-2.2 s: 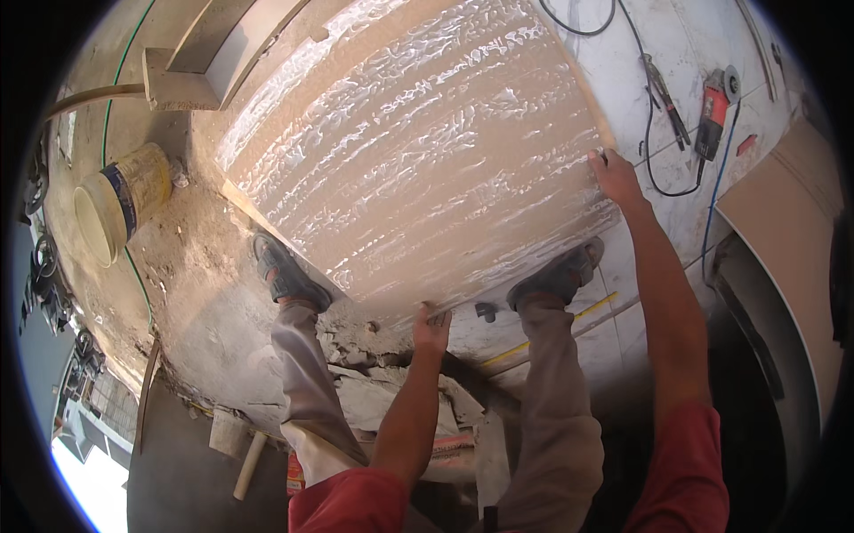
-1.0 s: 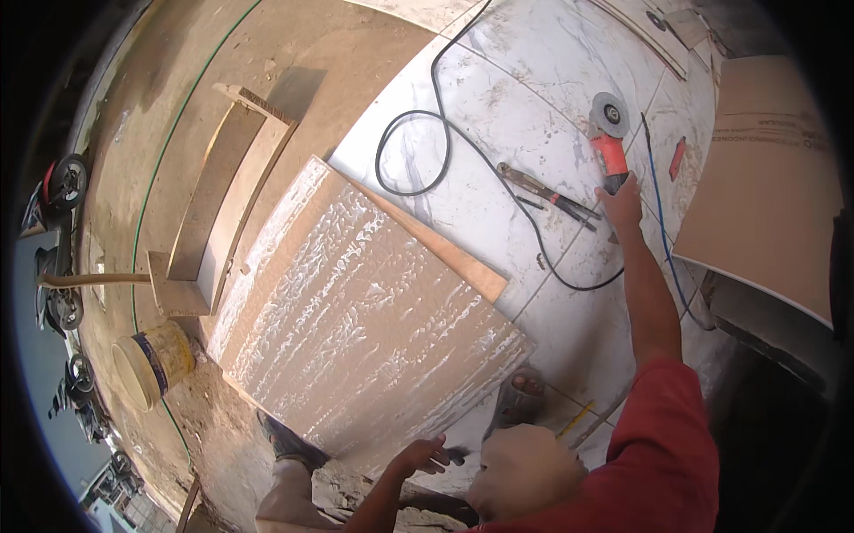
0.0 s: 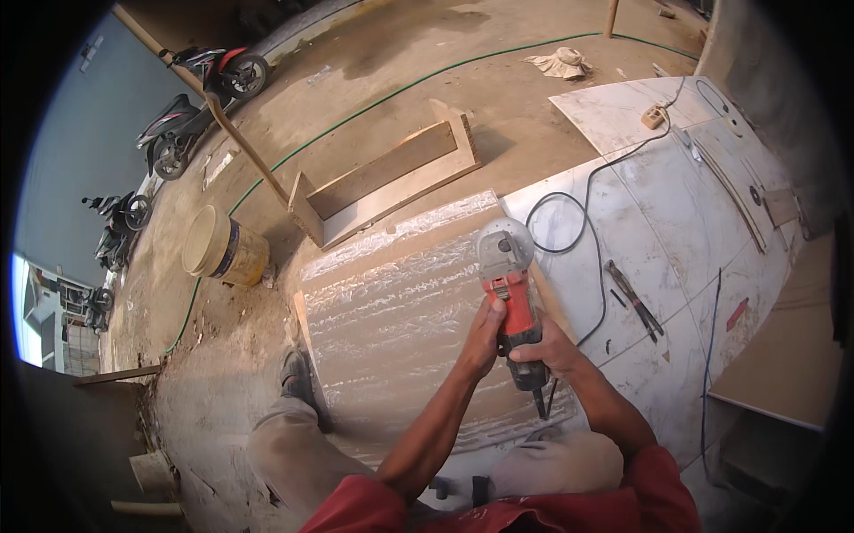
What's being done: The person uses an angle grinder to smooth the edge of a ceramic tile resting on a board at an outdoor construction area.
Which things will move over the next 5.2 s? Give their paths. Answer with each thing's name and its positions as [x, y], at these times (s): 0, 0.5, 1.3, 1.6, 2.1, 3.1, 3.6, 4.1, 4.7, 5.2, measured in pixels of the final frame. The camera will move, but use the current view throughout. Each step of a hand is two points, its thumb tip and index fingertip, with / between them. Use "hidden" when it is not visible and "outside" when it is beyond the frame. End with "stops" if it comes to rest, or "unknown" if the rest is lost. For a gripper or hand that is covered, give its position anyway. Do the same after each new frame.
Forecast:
red and black angle grinder: [514, 304] [431, 274] [347, 224] [332, 229] [320, 230] [349, 244] [357, 240] stops
left hand: [502, 298]/[509, 275] [432, 263]/[469, 253] [373, 209]/[411, 219] [366, 215]/[399, 225] [354, 217]/[389, 226] [400, 251]/[410, 256] [410, 246]/[415, 254] [417, 247]/[419, 259] [412, 244]/[414, 252] [411, 245]/[414, 254]
right hand: [514, 354]/[506, 315] [451, 322]/[466, 283] [373, 268]/[404, 247] [359, 274]/[390, 253] [348, 276]/[379, 254] [371, 281]/[389, 277] [378, 272]/[392, 273] stops

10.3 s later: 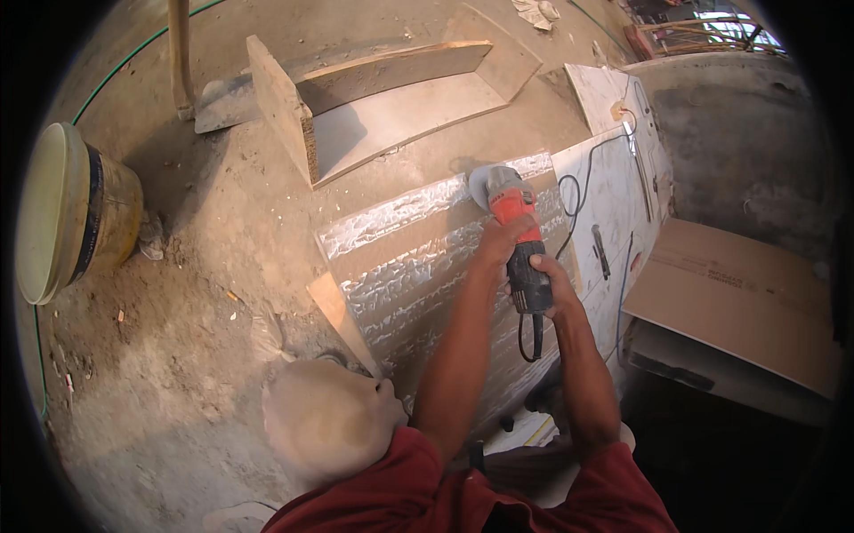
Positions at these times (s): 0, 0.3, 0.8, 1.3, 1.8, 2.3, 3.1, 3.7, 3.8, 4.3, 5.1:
left hand: [532, 216]/[530, 217] [532, 209]/[530, 211] [531, 207]/[532, 210] stops
right hand: [530, 263]/[512, 253] [528, 263]/[536, 227] [531, 256]/[538, 223] [528, 254]/[539, 219] [529, 255]/[537, 220] [530, 254]/[538, 216] [528, 254]/[537, 216] [527, 252]/[536, 213] [528, 254]/[538, 214] stops

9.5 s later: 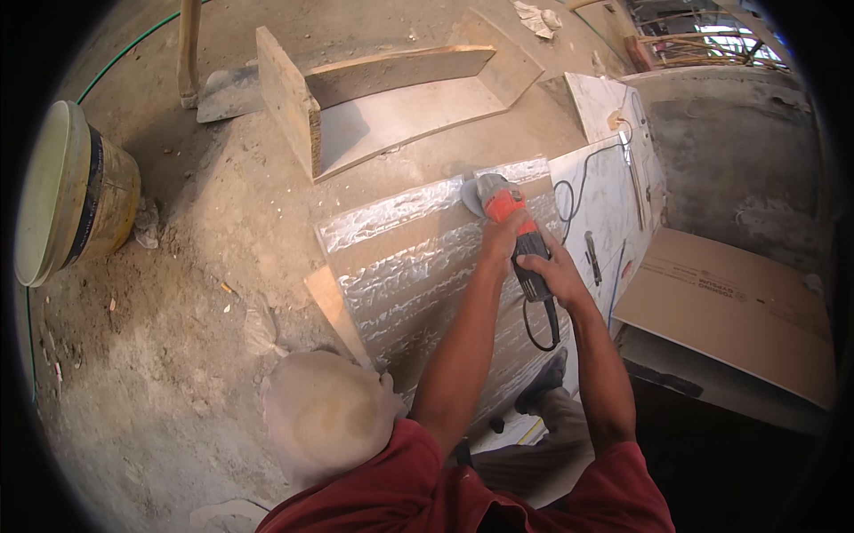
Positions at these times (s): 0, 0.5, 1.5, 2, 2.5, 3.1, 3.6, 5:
right hand: [523, 261]/[532, 224] [524, 257]/[533, 222] [523, 253]/[532, 216] [525, 259]/[532, 221] [527, 266]/[534, 228] [526, 260]/[534, 223] [525, 255]/[531, 223] [539, 247]/[528, 238]

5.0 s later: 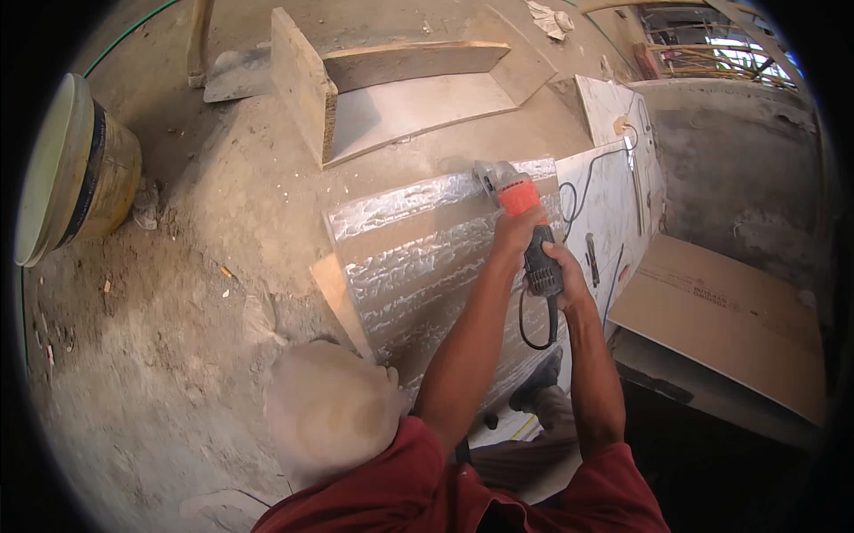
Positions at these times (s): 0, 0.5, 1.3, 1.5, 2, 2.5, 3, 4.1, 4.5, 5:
right hand: [543, 246]/[531, 236] [543, 247]/[528, 251] [543, 243]/[526, 247] [541, 244]/[526, 240] [533, 249]/[540, 216] [530, 257]/[540, 220] [526, 251]/[533, 218] [526, 259]/[537, 223] stops

